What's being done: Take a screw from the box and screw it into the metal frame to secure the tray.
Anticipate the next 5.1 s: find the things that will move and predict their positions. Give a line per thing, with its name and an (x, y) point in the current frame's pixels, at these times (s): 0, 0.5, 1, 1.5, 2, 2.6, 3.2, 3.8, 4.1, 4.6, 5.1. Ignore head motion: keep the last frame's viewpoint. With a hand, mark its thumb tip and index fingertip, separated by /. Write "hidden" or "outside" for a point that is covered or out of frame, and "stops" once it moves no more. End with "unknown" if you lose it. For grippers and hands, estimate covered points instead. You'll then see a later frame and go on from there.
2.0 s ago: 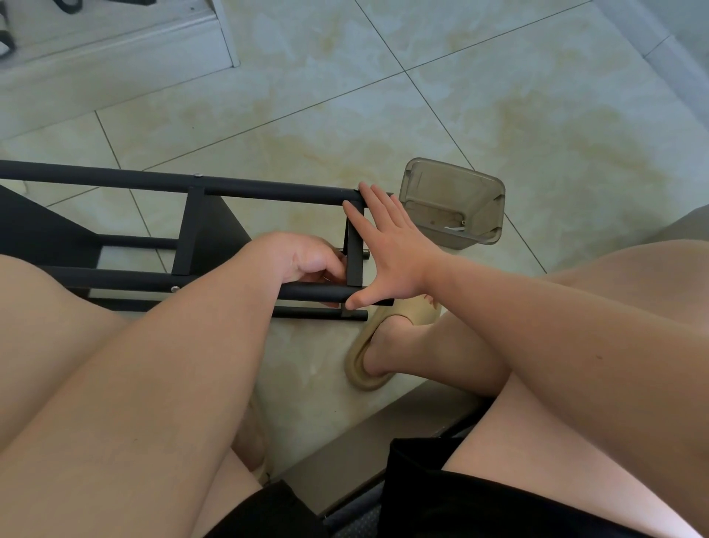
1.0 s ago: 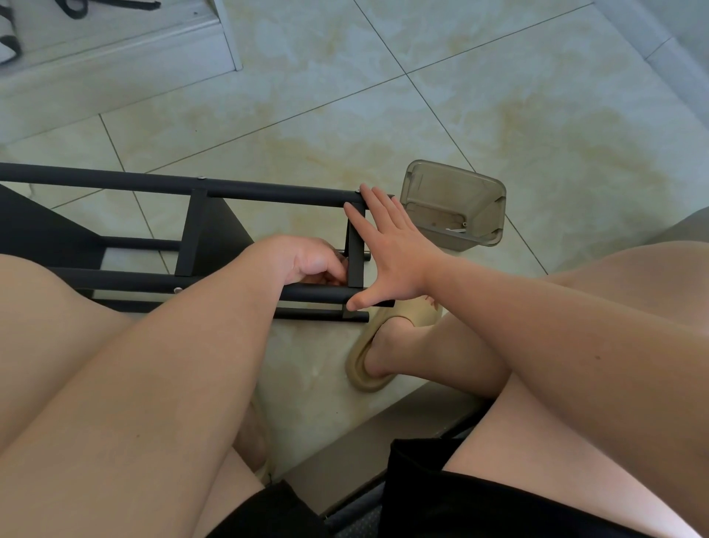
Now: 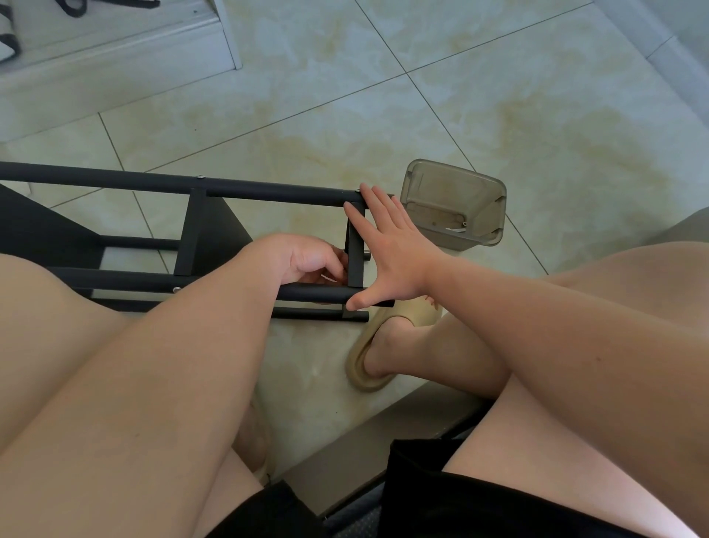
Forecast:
left hand: (343, 284)/(360, 277) (340, 287)/(354, 286) (345, 286)/(356, 289) (343, 283)/(357, 283) (341, 286)/(357, 291) stops

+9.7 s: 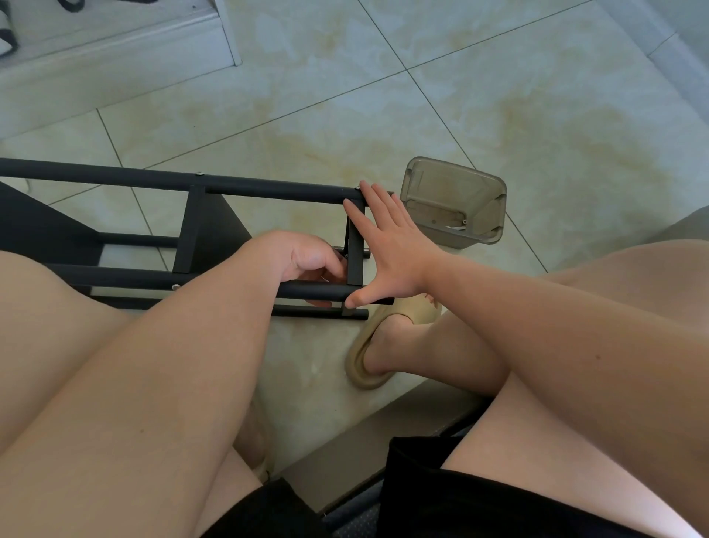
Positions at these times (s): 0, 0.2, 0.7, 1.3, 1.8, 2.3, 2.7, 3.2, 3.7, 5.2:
black metal rack frame with trays: (203, 237) (203, 237) (203, 237) (203, 237) (203, 237) (203, 237) (203, 237) (203, 237) (203, 237) (175, 155)
left hand: (342, 283)/(354, 285) (347, 278)/(357, 283) (344, 285)/(356, 282) (349, 281)/(352, 288) (344, 285)/(356, 287) (340, 285)/(356, 284) (346, 283)/(355, 287) (341, 286)/(357, 287) (348, 283)/(355, 289) (239, 191)/(243, 184)
right hand: (341, 302)/(349, 195) (341, 302)/(349, 195) (339, 303)/(349, 195) (341, 302)/(349, 195) (341, 302)/(349, 195) (341, 302)/(349, 195) (341, 302)/(349, 195) (341, 303)/(349, 195) (341, 302)/(349, 195) (329, 161)/(348, 165)

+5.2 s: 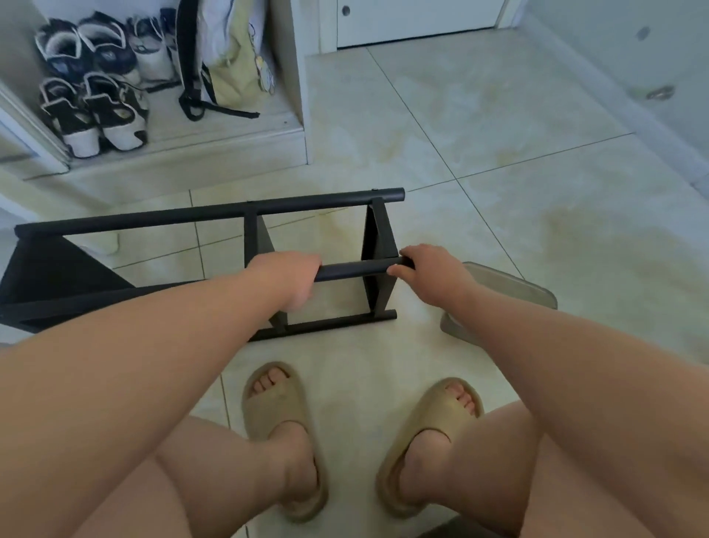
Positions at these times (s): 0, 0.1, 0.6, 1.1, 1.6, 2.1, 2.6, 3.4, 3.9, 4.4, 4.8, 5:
black metal rack frame with trays: (259, 251) (254, 246) (255, 255) (277, 268) (282, 273) (279, 260) stops
silver screw: hidden hidden hidden hidden hidden hidden hidden hidden hidden (464, 275) (418, 287) (413, 284)
left hand: (305, 284)/(309, 278) (288, 261)/(300, 260) (273, 216)/(283, 224) (276, 209)/(290, 200) (280, 215)/(293, 201) (368, 224)/(375, 203) (476, 321)/(476, 308) (474, 326)/(464, 323) (474, 327)/(466, 322) (390, 235)/(373, 235) (401, 269)/(396, 282) (398, 266)/(392, 279)
right hand: (390, 265)/(405, 269) (388, 251)/(400, 248) (375, 234)/(368, 185) (358, 229)/(359, 187) (343, 217)/(347, 190) (419, 236)/(421, 205) (513, 314)/(505, 307) (499, 332)/(497, 333) (505, 329)/(498, 327) (463, 279)/(457, 278) (424, 290)/(427, 287) (419, 286)/(420, 285)

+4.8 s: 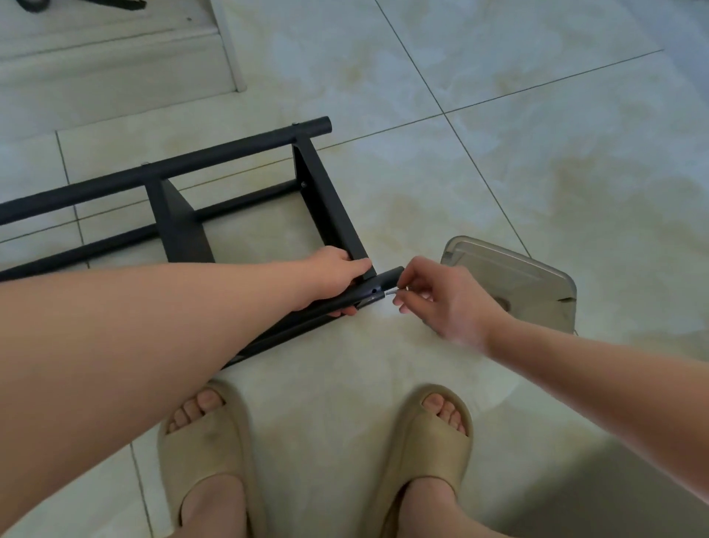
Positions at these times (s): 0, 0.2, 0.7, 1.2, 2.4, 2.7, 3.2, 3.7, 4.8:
silver screw: (393, 292) (387, 287) (334, 249) (334, 248) (328, 251) stops
left hand: (369, 260)/(362, 279) (364, 254)/(356, 274) (322, 219)/(318, 242) (322, 221)/(317, 245) (320, 221)/(317, 246) (320, 223)/(318, 248) (321, 222)/(319, 246) (321, 222)/(320, 243) (321, 224)/(315, 240)
right hand: (402, 296)/(406, 293) (394, 290)/(396, 289) (336, 256)/(342, 255) (343, 251)/(347, 254) (333, 258)/(335, 258) (333, 257)/(332, 259) (330, 255)/(335, 258) (325, 252)/(333, 253) (325, 248)/(333, 233)

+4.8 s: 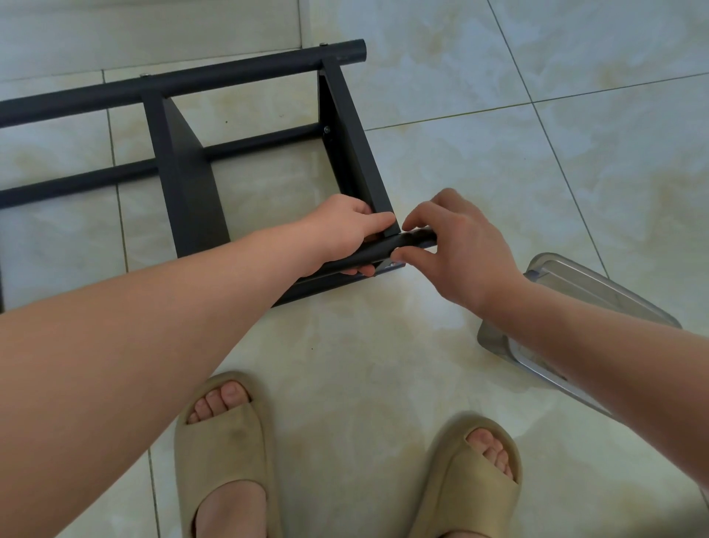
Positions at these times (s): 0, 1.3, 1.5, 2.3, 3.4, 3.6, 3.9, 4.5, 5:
small metal nut: hidden hidden hidden hidden hidden (561, 304) (497, 254) hidden hidden
left hand: (392, 217)/(381, 234) (392, 219)/(385, 239) (391, 220)/(387, 239) (497, 285)/(497, 261) (517, 352)/(523, 338) (522, 295)/(515, 298) (463, 215)/(500, 253) (344, 227)/(368, 215) (370, 280)/(400, 276)
right hand: (395, 247)/(407, 230) (410, 254)/(401, 253) (409, 253)/(405, 254) (572, 289)/(569, 276) (568, 338)/(568, 331) (564, 308)/(566, 303) (512, 259)/(510, 243) (391, 261)/(412, 257) (397, 297)/(421, 292)

